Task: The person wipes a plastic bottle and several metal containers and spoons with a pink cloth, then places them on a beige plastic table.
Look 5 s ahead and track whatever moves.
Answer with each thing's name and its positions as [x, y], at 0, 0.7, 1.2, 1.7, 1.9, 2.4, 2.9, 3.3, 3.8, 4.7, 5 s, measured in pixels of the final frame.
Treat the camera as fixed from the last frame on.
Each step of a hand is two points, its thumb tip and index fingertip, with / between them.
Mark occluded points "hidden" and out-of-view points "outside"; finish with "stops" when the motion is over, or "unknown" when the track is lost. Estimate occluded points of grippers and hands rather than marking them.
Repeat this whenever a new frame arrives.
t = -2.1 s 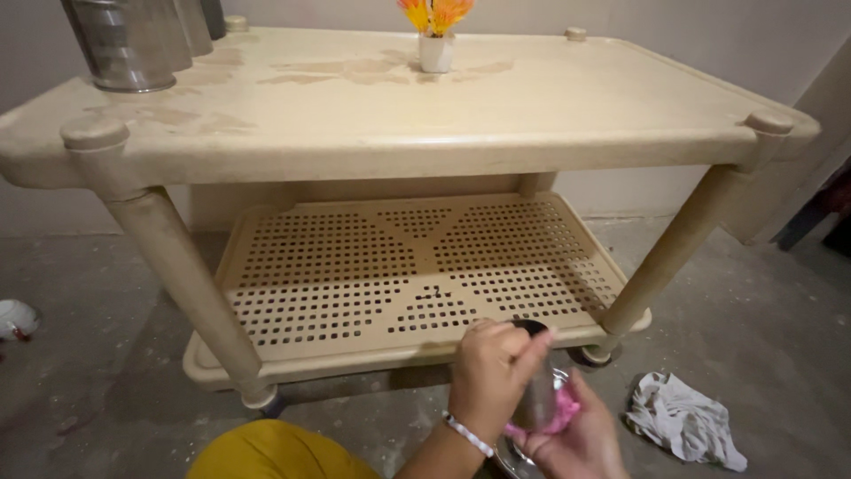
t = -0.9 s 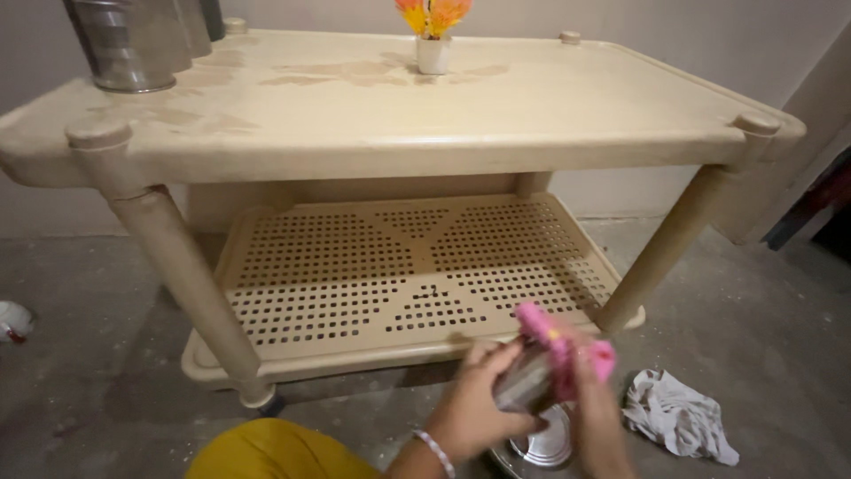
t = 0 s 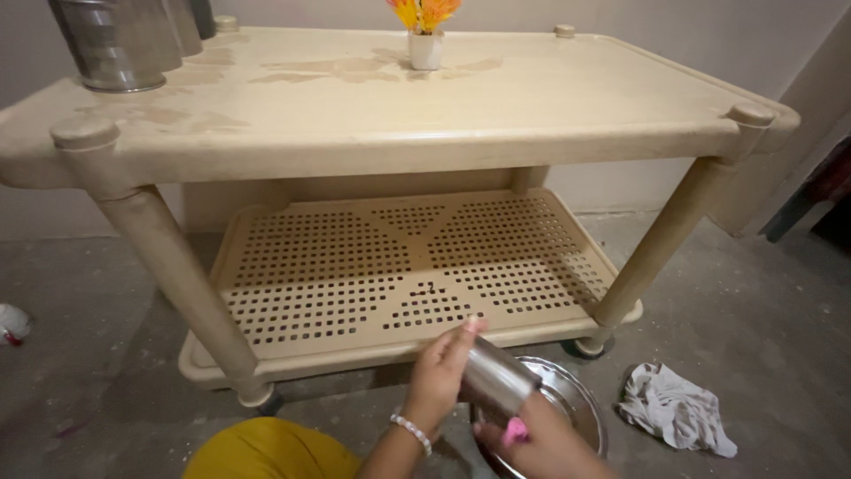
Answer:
pink cloth: [515, 430] [539, 400] [516, 396] [519, 387] [516, 388] [532, 373] [526, 383] [522, 391] [517, 400] [489, 418] hidden
smooth steel tumbler: [497, 377] [489, 372] [489, 378] [485, 380] [486, 359] [485, 376] [475, 380] [487, 377] [483, 376] [477, 363] [481, 369]
left hand: [467, 325]/[488, 329] [464, 310]/[492, 326] [468, 333]/[492, 350] [473, 342]/[482, 352] [457, 327]/[464, 340] [455, 334]/[459, 338] [472, 340]/[470, 329] [476, 337]/[476, 329] [463, 328]/[465, 325] [458, 319]/[460, 314] [471, 329]/[474, 320]
right hand: [474, 434]/[478, 367] [497, 408]/[483, 391] [483, 415]/[477, 380] [486, 402]/[473, 373] [482, 398]/[482, 366] [513, 384]/[516, 371] [477, 455]/[479, 425] [485, 438]/[474, 400] [485, 405]/[481, 381] [461, 422]/[467, 385] [457, 422]/[466, 391]

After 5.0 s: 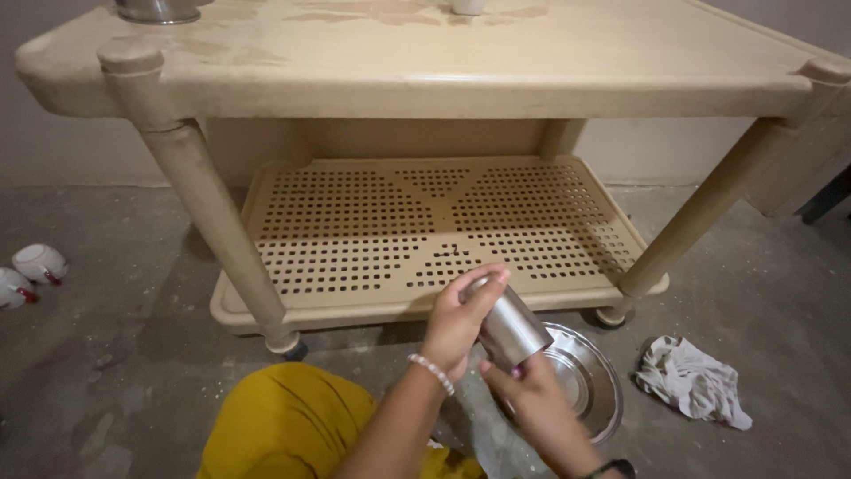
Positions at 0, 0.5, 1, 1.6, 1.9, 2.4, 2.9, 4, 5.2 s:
pink cloth: hidden hidden hidden [603, 310] [529, 320] [520, 323] [418, 242] outside outside
smooth steel tumbler: [509, 322] [526, 329] [528, 334] [518, 344] [510, 342] [501, 338] [407, 264] [253, 94] outside
ridged steel tumbler: [157, 11] [157, 11] [157, 11] [157, 11] [157, 11] [157, 11] [157, 11] [157, 11] outside
left hand: [503, 280]/[505, 273] [535, 302]/[515, 285] [458, 273]/[547, 289] [487, 291]/[499, 307] [509, 288]/[507, 315] [488, 288]/[494, 315] [410, 196]/[404, 239] [212, 88]/[276, 112] outside
right hand: [482, 372]/[491, 344] [506, 386]/[502, 364] [546, 375]/[525, 326] [598, 315]/[592, 295] [506, 377]/[532, 284] [483, 381]/[516, 289] [403, 322]/[435, 207] [249, 137]/[250, 0] outside

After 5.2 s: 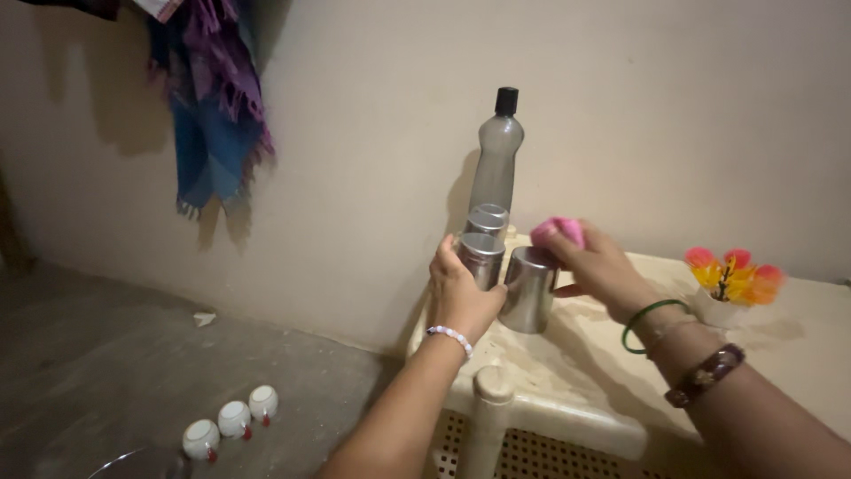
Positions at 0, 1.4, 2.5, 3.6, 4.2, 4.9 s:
pink cloth: [558, 234] [563, 296] stops
smooth steel tumbler: [529, 289] hidden hidden [521, 264] stops
ridged steel tumbler: [479, 266] [477, 288] [478, 290] [469, 294] stops
steel tumbler: [485, 232] [485, 232] [485, 232] [485, 232] [482, 249] [482, 245]
left hand: [504, 285]/[444, 230] [497, 311]/[443, 260] [494, 316]/[438, 259] [497, 308]/[427, 269] [455, 268]/[463, 231] [476, 266]/[462, 227]
right hand: [547, 231]/[540, 238] [489, 295]/[498, 279] [507, 240]/[489, 209] [506, 218]/[506, 205] [489, 226]/[470, 207] [501, 210]/[498, 202]

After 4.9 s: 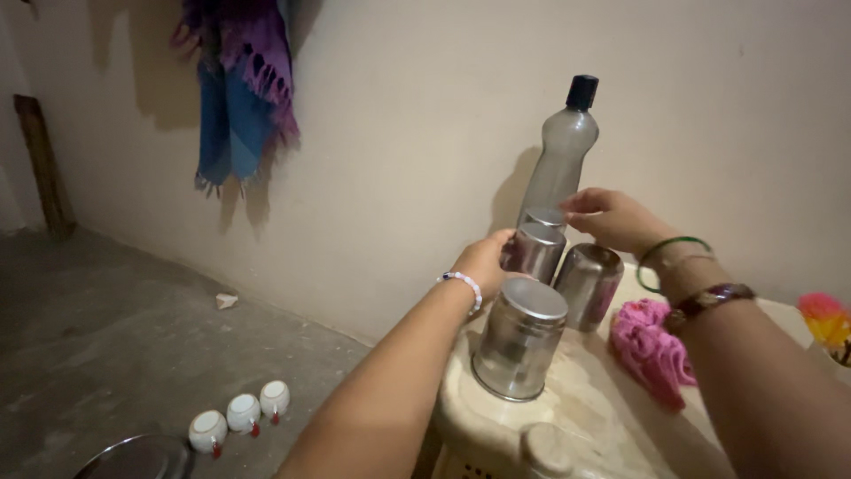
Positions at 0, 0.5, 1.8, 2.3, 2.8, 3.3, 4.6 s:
pink cloth: [652, 347] [652, 347] [638, 333] outside outside outside outside
smooth steel tumbler: [586, 286] [584, 286] [530, 272] stops
left hand: [528, 283]/[514, 233] [492, 264]/[488, 254] [494, 314]/[453, 271] outside outside outside outside
right hand: [567, 219]/[561, 208] [598, 289]/[597, 250] [633, 351]/[625, 316] outside outside outside outside

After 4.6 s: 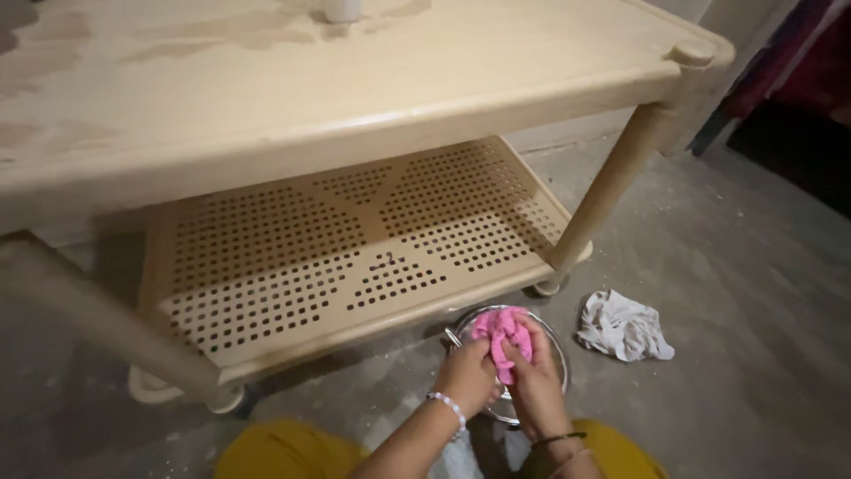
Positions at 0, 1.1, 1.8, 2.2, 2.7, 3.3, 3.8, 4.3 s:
pink cloth: [503, 335] [468, 343] [459, 337] [440, 351] [423, 354] [341, 340] outside outside
steel spoon: [460, 345] hidden [441, 316] [414, 319] [391, 305] [243, 217] outside outside
left hand: [496, 355]/[502, 362] [450, 368]/[451, 381] [429, 392]/[432, 328] [421, 318]/[431, 319] [392, 279]/[402, 284] [229, 222]/[276, 220] outside outside
right hand: [508, 342]/[512, 316] [470, 340]/[461, 336] [451, 331]/[441, 322] [437, 338]/[421, 329] [419, 342]/[409, 328] [327, 343]/[328, 312] outside outside

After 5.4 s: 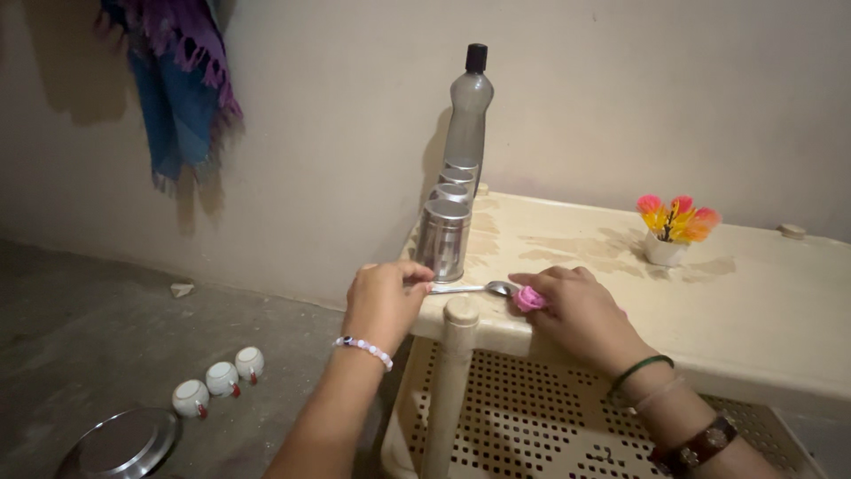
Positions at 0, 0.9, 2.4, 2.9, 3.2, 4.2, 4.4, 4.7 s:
pink cloth: [528, 299] [678, 342] outside outside outside outside outside outside
steel spoon: [468, 289] [447, 279] stops
left hand: [429, 285]/[429, 272] [540, 335]/[547, 325] outside outside outside outside outside outside
right hand: [527, 307]/[513, 277] [672, 338]/[661, 305] outside outside outside outside outside outside

